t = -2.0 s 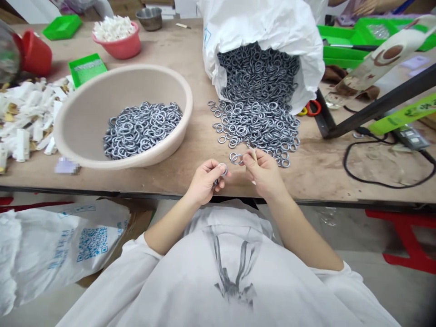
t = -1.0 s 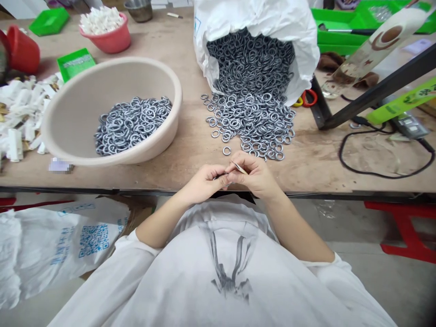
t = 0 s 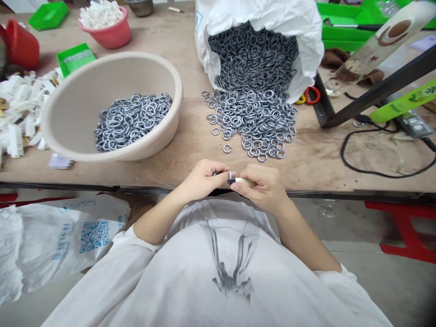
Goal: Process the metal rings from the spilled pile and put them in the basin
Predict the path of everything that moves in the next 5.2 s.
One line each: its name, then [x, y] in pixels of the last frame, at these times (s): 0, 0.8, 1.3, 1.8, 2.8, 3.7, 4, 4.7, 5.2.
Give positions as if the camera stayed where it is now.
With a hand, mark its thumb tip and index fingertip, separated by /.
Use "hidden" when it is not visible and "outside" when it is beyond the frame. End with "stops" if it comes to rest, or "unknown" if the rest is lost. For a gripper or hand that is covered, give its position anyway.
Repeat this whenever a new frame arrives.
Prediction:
small knife with white handle: [237, 181] [229, 150] [236, 149] [230, 158] [243, 159] [240, 142] [227, 132] [235, 152] [234, 147]
bunch of metal rings: [216, 173] [201, 165] [206, 163] [127, 87] hidden hidden hidden hidden hidden
silver metal ring: [228, 149] hidden hidden hidden [229, 169] [224, 182] [215, 163] hidden hidden
silver metal ring: hidden hidden hidden hidden [226, 137] [226, 137] [225, 140] [224, 148] [224, 153]
left hand: [238, 174]/[228, 186] [207, 158]/[207, 157] [210, 158]/[209, 154] [152, 98]/[133, 70] [229, 156]/[225, 175] [223, 164]/[218, 182] [215, 155]/[219, 160] [229, 151]/[223, 152] [227, 150]/[220, 161]
right hand: [229, 185]/[243, 190] [224, 154]/[228, 149] [229, 152]/[231, 156] [226, 162]/[232, 159] [238, 164]/[237, 171] [235, 141]/[240, 157] [225, 136]/[228, 131] [223, 153]/[230, 162] [222, 147]/[229, 157]

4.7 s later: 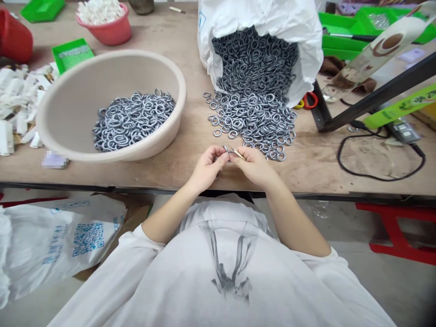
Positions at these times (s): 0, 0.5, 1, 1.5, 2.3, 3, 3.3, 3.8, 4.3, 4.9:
small knife with white handle: [238, 153] [237, 149] [247, 150] [235, 165] [242, 155] [242, 154] [233, 167] [244, 148] [219, 166] [242, 161]
silver metal ring: [228, 150] [227, 154] [232, 162] [230, 164] hidden hidden hidden hidden hidden hidden
silver metal ring: hidden hidden hidden hidden [231, 165] [232, 164] [228, 161] [234, 176] [186, 162] hidden
silver metal ring: hidden hidden hidden hidden hidden hidden hidden hidden [216, 174] [229, 170]
left hand: [232, 153]/[226, 154] [229, 152]/[222, 162] [235, 155]/[226, 168] [234, 162]/[225, 175] [223, 157]/[223, 165] [236, 155]/[227, 170] [232, 151]/[223, 167] [237, 165]/[223, 181] [188, 150]/[190, 154] [236, 165]/[227, 178]
right hand: [226, 155]/[232, 164] [225, 149]/[231, 159] [238, 153]/[236, 160] [234, 162]/[241, 173] [228, 161]/[232, 160] [238, 160]/[233, 163] [229, 170]/[235, 180] [238, 151]/[242, 162] [215, 171]/[216, 167] [230, 170]/[231, 164]

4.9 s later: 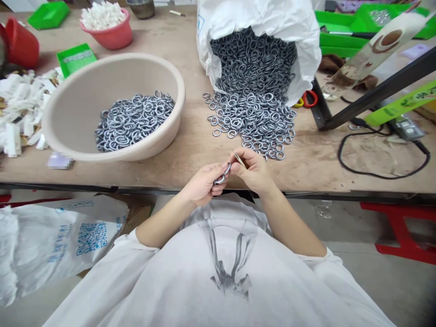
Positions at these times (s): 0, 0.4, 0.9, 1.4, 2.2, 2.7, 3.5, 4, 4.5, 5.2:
small knife with white handle: [239, 160] [239, 163] [233, 170] [234, 170] [237, 172] [240, 159] [252, 149] [270, 120] [267, 122] [243, 145]
left hand: [234, 164]/[225, 177] [229, 159]/[222, 174] [229, 160]/[222, 173] [228, 159]/[220, 173] [231, 164]/[226, 178] [232, 165]/[235, 171] [136, 115]/[139, 112] [234, 129]/[230, 111] [227, 138]/[228, 134] [231, 146]/[232, 146]
right hand: [227, 169]/[229, 163] [232, 165]/[234, 169] [228, 174]/[236, 182] [229, 175]/[237, 183] [226, 175]/[226, 164] [232, 163]/[227, 169] [245, 147]/[241, 157] [267, 119]/[264, 118] [261, 121]/[257, 116] [233, 144]/[237, 155]

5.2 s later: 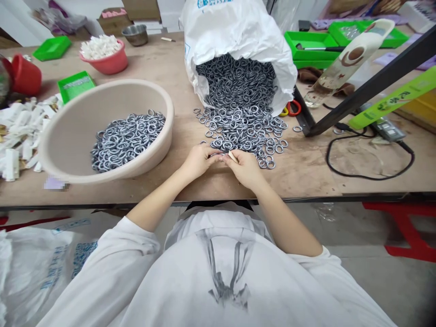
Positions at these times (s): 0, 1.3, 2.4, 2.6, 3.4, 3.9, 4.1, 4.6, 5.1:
small knife with white handle: [232, 156] [233, 169] [225, 164] [224, 164] [231, 169] [223, 177] [224, 179] [232, 152] [229, 160]
silver metal ring: [221, 155] [221, 174] [213, 182] [198, 176] hidden hidden hidden hidden hidden
silver metal ring: hidden hidden [223, 163] [223, 164] [221, 173] [218, 171] [220, 172] [212, 174] hidden
left hand: [222, 157]/[223, 157] [221, 162]/[215, 185] [214, 171]/[209, 193] [201, 172]/[205, 174] [224, 168]/[220, 184] [221, 165]/[216, 185] [222, 166]/[217, 186] [216, 170]/[212, 186] [204, 163]/[206, 172]
right hand: [223, 156]/[228, 165] [223, 172]/[220, 170] [228, 157]/[232, 167] [220, 169]/[222, 165] [219, 172]/[221, 168] [221, 181]/[226, 189] [220, 183]/[226, 191] [228, 155]/[233, 163] [216, 159]/[221, 167]

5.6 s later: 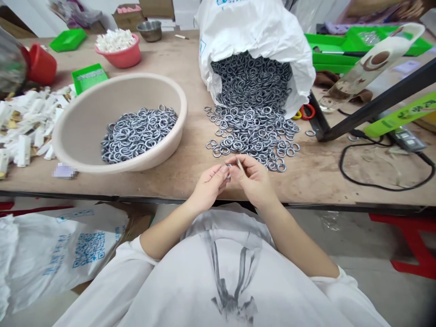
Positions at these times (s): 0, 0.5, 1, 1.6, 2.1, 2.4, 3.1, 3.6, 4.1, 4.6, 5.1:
small knife with white handle: [240, 165] [242, 177] [239, 180] [223, 177] [223, 167] [225, 173] [220, 179] [220, 158] [220, 143] [244, 172] [245, 165]
silver metal ring: [228, 171] [235, 171] [234, 174] [218, 172] hidden hidden hidden hidden hidden hidden hidden
silver metal ring: hidden hidden hidden hidden hidden [218, 174] [216, 177] [215, 180] [209, 179] hidden hidden
silver metal ring: hidden hidden hidden hidden hidden hidden hidden hidden [217, 153] [228, 172] [233, 166]
left hand: [234, 166]/[227, 179] [239, 168]/[227, 181] [237, 171]/[227, 183] [219, 172]/[214, 185] [217, 172]/[212, 182] [220, 173]/[216, 180] [218, 176]/[213, 181] [219, 180]/[214, 185] [213, 174]/[216, 173] [233, 165]/[230, 177] [240, 167]/[230, 182]
right hand: [229, 165]/[227, 165] [236, 182]/[244, 192] [233, 184]/[246, 194] [218, 179]/[234, 189] [211, 170]/[218, 175] [216, 173]/[217, 171] [216, 185]/[218, 186] [231, 162]/[232, 171] [218, 146]/[218, 146] [233, 169]/[226, 171] [235, 166]/[229, 168]

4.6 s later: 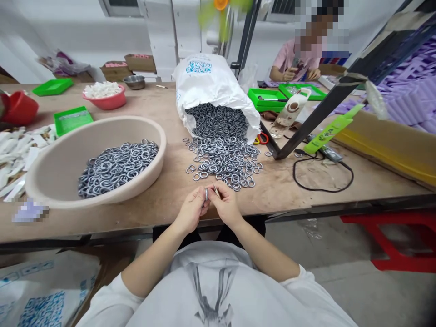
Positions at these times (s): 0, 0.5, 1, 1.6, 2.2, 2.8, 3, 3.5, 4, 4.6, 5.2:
small knife with white handle: [217, 192] [217, 185] [210, 196] [206, 177] [211, 184] [210, 194] [204, 199] [195, 190] [188, 183] [212, 183] [206, 196]
silver metal ring: [206, 193] [210, 187] [207, 189] [191, 198] hidden hidden hidden hidden hidden hidden hidden
silver metal ring: hidden hidden hidden hidden [202, 193] [199, 192] [199, 193] [200, 203] hidden hidden hidden
left hand: [207, 186]/[207, 197] [212, 188]/[208, 202] [206, 185]/[202, 202] [194, 197]/[195, 202] [199, 188]/[204, 193] [200, 183]/[201, 197] [199, 183]/[200, 199] [200, 190]/[198, 207] [182, 195]/[187, 195] [201, 186]/[202, 195] [203, 184]/[201, 196]
right hand: [207, 190]/[203, 192] [209, 187]/[206, 189] [204, 199]/[216, 208] [203, 180]/[207, 180] [203, 184]/[203, 193] [203, 197]/[206, 198] [199, 201]/[209, 208] [212, 179]/[218, 191] [191, 181]/[192, 183] [204, 182]/[207, 192] [202, 200]/[210, 205]

